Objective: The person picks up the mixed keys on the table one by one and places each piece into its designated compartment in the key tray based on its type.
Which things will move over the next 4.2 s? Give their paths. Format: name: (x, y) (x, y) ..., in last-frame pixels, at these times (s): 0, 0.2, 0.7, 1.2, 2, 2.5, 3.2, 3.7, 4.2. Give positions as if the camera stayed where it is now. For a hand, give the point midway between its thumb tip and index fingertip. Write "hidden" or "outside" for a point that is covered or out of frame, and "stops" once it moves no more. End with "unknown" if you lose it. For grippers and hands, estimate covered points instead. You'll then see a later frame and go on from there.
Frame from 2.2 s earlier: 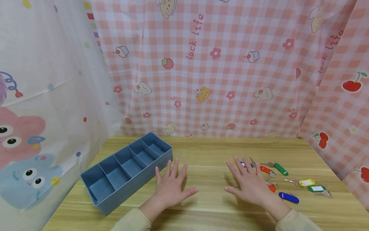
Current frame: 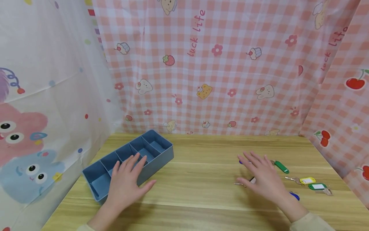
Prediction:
left hand: (152, 167) (148, 165) (135, 163) (122, 163) (107, 163) (97, 166) (87, 172) (93, 175) (96, 175)
right hand: (234, 165) (236, 164) (242, 162) (250, 161) (260, 159) (265, 158) (274, 158) (282, 158) (291, 159)

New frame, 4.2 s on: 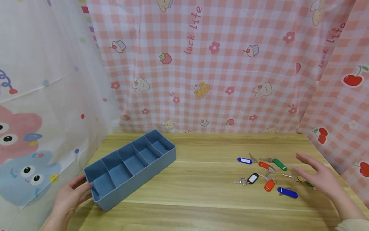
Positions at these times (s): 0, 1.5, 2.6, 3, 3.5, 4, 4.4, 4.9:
blue five-compartment tray: (130, 169) (172, 169) (190, 169) (192, 169) (195, 169) (198, 170) stops
key with green tag: (311, 185) (311, 185) (311, 185) (311, 185) (311, 185) (311, 185) (311, 185) (319, 185)
left hand: (94, 175) (133, 162) (151, 157) (154, 156) (155, 156) stops
right hand: (289, 157) (308, 165) (312, 172) (314, 177) (314, 178) stops

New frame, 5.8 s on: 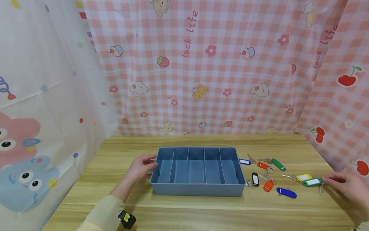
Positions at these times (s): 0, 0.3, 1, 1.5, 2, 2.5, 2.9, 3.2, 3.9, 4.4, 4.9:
key with green tag: (314, 183) (314, 181) (304, 170) (290, 164) (276, 160) (262, 156) (252, 153) (244, 151) (225, 146) (208, 147) (193, 149)
right hand: (314, 177) (314, 173) (302, 162) (289, 155) (275, 153) (261, 148) (251, 145) (243, 142) (224, 138) (208, 138) (193, 140)

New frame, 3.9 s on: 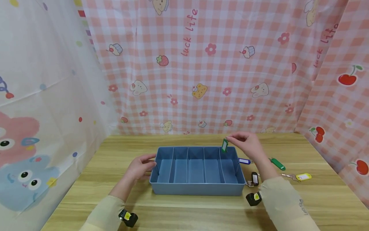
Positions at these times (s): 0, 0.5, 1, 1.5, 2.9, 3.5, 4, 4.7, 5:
key with green tag: (225, 146) (208, 146) (193, 149) (180, 151) (169, 151) (167, 154) (166, 165) stops
right hand: (224, 137) (208, 137) (192, 140) (180, 142) (169, 141) (167, 145) (166, 144) (163, 146) (164, 147)

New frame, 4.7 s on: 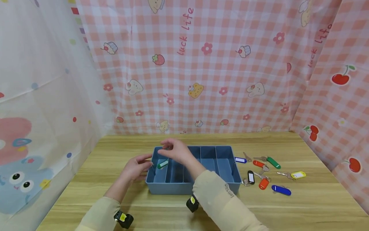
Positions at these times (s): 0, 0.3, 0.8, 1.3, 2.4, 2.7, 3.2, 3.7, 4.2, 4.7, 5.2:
right hand: (160, 146) (160, 147) (165, 149) (173, 149) (195, 147) (203, 147) (216, 147) (227, 146) (238, 146) (247, 148) (254, 148)

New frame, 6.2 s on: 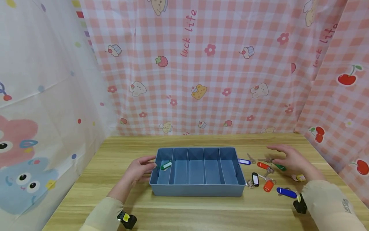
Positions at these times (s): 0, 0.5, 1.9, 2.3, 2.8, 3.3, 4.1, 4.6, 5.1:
key with green tag: (278, 166) (278, 166) (278, 165) (278, 164) (276, 162) (272, 156) (269, 152) (264, 150) (258, 148)
right hand: (265, 152) (265, 154) (266, 158) (267, 156) (268, 152) (268, 149) (264, 145) (260, 142) (254, 140)

